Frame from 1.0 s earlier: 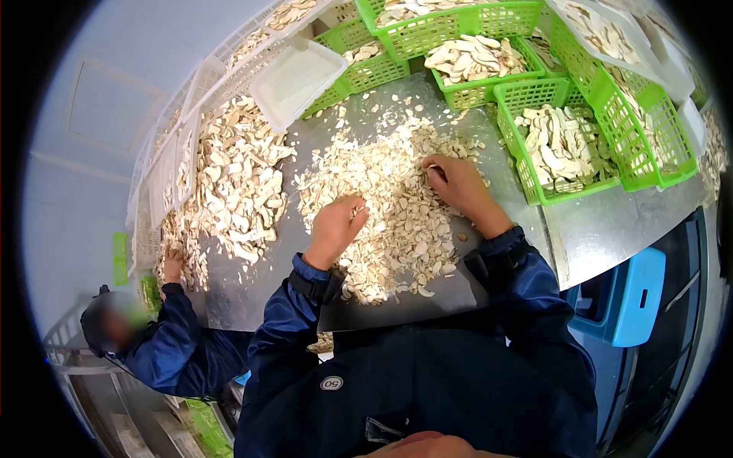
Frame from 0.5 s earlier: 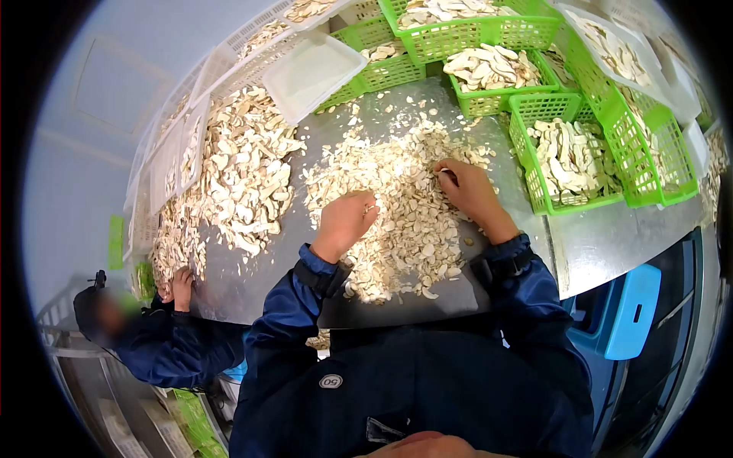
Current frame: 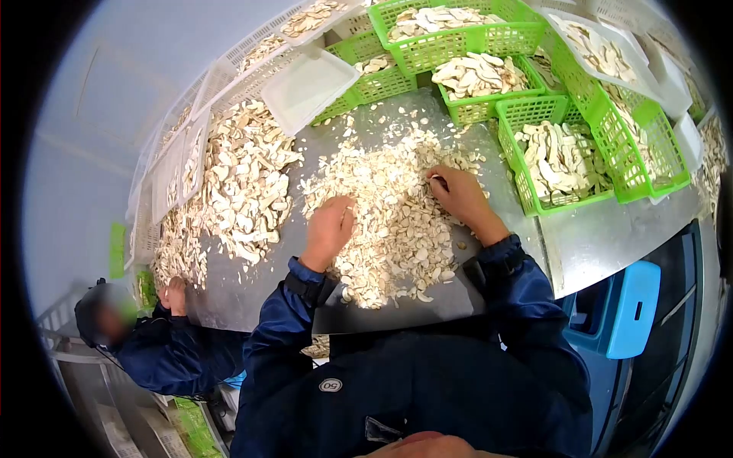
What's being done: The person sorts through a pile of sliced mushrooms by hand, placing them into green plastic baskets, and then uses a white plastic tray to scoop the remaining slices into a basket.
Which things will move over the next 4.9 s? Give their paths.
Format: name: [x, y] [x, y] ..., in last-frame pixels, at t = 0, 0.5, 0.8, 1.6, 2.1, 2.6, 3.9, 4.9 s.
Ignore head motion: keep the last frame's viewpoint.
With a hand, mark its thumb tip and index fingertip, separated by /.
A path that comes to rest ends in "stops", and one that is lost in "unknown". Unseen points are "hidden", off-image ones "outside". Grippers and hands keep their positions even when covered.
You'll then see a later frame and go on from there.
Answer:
white plastic tray: [309, 88] [309, 88] [309, 88] [309, 88] [308, 86] [324, 117] [353, 118] [376, 144]
pile of small mushroom slices: [387, 214] [387, 214] [387, 214] [373, 224] [382, 216] [388, 225] [371, 225] [358, 230]
left hand: [351, 209]/[353, 205] [383, 228]/[381, 219] [373, 215]/[368, 204] [324, 192]/[316, 171] [328, 184]/[316, 169] [324, 184]/[317, 169] [317, 189]/[309, 174] [314, 193]/[308, 180]
right hand: [433, 182]/[431, 174] [433, 182]/[430, 174] [433, 182]/[430, 174] [428, 176]/[424, 165] [347, 80]/[351, 61] [356, 104]/[363, 106] [413, 123]/[385, 107] [455, 170]/[426, 135]

